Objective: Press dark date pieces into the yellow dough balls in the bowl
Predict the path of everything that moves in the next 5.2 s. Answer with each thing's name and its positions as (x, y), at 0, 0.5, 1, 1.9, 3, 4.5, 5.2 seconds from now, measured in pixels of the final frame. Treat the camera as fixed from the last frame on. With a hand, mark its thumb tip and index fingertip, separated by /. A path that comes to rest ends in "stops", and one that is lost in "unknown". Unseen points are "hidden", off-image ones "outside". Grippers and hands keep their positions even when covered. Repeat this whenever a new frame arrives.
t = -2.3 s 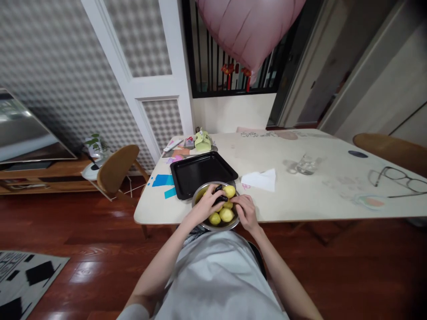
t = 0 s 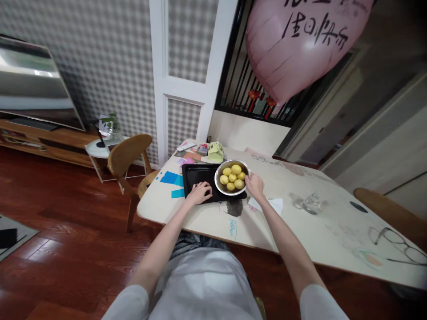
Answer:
steel bowl: (232, 178) (230, 173) (227, 171) (220, 228) (213, 224) (218, 229) (223, 226)
yellow ball: hidden hidden hidden (226, 194) (226, 194) (214, 194) (219, 217)
left hand: (211, 196)/(210, 197) (211, 196)/(211, 196) (210, 196)/(210, 196) (209, 195)/(211, 195) (211, 191)/(213, 191) (214, 199)/(220, 192) (216, 221)/(228, 218)
right hand: (247, 177)/(247, 177) (243, 171)/(242, 168) (240, 170)/(240, 162) (234, 210)/(231, 209) (238, 211)/(231, 202) (232, 212)/(232, 215) (234, 225)/(224, 218)

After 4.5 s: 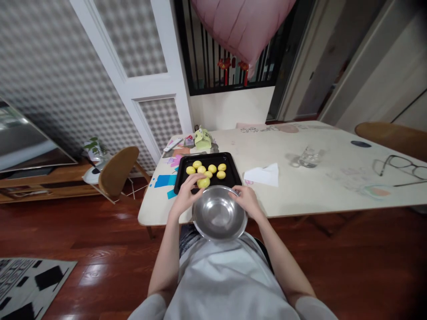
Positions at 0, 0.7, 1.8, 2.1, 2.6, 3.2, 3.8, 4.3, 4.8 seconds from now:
yellow ball: (204, 183) (217, 202) stops
yellow ball: (221, 175) (221, 175) (224, 175) (227, 200) (227, 207) (228, 214) stops
yellow ball: (208, 174) (208, 174) (208, 174) (208, 174) (208, 174) (208, 174) (208, 175) (209, 202) (208, 202)
left hand: (204, 188)/(208, 179) (216, 207)/(225, 200) (213, 211)/(223, 202) (218, 210)/(220, 200) (218, 211)/(222, 201) (212, 192)/(218, 187) (206, 179)/(212, 173) (207, 205)/(212, 199) (210, 199)/(214, 191)
right hand: (229, 193)/(230, 196) (232, 205)/(222, 202) (225, 178)/(217, 173) (229, 203)/(222, 197) (229, 211)/(222, 207) (239, 203)/(230, 196) (238, 203)/(227, 196) stops

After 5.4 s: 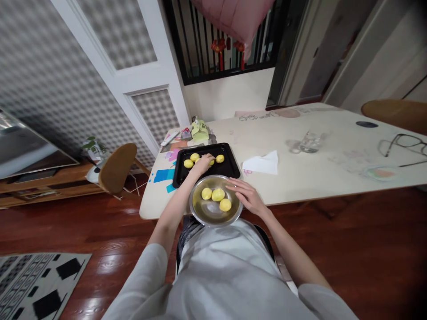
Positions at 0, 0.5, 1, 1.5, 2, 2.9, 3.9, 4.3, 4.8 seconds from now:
yellow ball: (211, 161) (211, 192) (208, 206) (207, 206) (203, 206) stops
yellow ball: (220, 158) (220, 158) (220, 158) (219, 159) (221, 161) (222, 208) stops
yellow ball: (199, 163) (199, 163) (199, 163) (199, 163) (199, 163) (199, 163) (201, 163) (210, 178) (213, 184)
left hand: (209, 167)/(216, 161) (211, 197)/(218, 188) (206, 209)/(213, 209) (209, 211)/(215, 208) (209, 233)/(217, 209) (201, 206)/(211, 207) (201, 167)/(205, 162) (210, 184)/(212, 175) (212, 189)/(217, 182)
right hand: (235, 194)/(225, 188) (235, 194)/(225, 188) (235, 194)/(225, 188) (225, 168)/(217, 162) (222, 165)/(216, 161) (219, 214)/(216, 213) (235, 199)/(225, 201) stops

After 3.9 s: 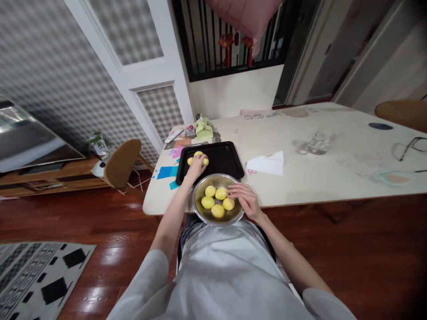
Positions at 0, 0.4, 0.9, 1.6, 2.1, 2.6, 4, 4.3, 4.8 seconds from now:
yellow ball: (204, 161) (213, 176) (217, 182) (220, 185) stops
yellow ball: (191, 161) (191, 161) (191, 161) (191, 161) (191, 161) (191, 161) (212, 190) (212, 192) (218, 197)
left hand: (204, 165)/(208, 160) (213, 182)/(216, 173) (215, 187)/(220, 180) (217, 187)/(220, 182) (217, 193)/(224, 179) (213, 191)/(221, 183) (214, 193)/(214, 187) (216, 196)/(217, 189) (220, 204)/(224, 194)
right hand: (238, 198)/(228, 199) (238, 198)/(228, 200) (239, 197)/(228, 200) (238, 197)/(227, 198) (239, 197)/(227, 197) (239, 198)/(227, 197) (219, 210)/(211, 207) (219, 208)/(212, 204) (227, 204)/(223, 202)

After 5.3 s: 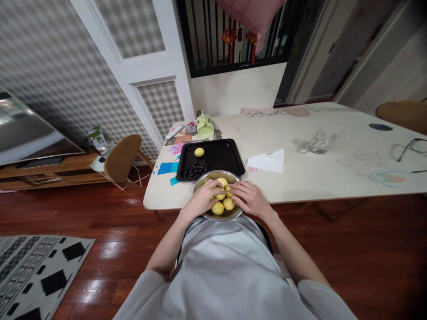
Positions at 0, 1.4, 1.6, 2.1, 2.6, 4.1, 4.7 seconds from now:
yellow ball: (199, 152) (201, 151) (206, 151) (220, 178) (211, 178) (227, 178) (227, 178)
left hand: (218, 199)/(227, 196) (202, 155)/(205, 149) (208, 156)/(210, 149) (219, 184)/(223, 176) (209, 185)/(215, 174) (209, 173)/(210, 162) (193, 172)/(194, 167)
right hand: (231, 197)/(227, 194) (240, 192)/(230, 185) (240, 192)/(230, 185) (240, 192)/(230, 185) (242, 190)/(231, 185) (240, 196)/(233, 196) (245, 195)/(233, 192)

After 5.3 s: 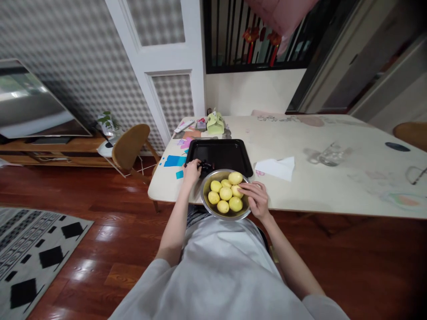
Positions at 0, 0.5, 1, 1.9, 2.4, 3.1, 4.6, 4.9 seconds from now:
dark date piece: hidden (204, 170) (222, 181) (223, 185) stops
dark date piece: hidden hidden hidden hidden hidden hidden (194, 164) (212, 176)
left hand: (199, 168)/(202, 164) (208, 170)/(211, 163) (224, 186)/(231, 178) (197, 165)/(188, 161) (187, 162)/(181, 168) (175, 162)/(177, 176) (194, 167)/(199, 161) (212, 179)/(219, 172)

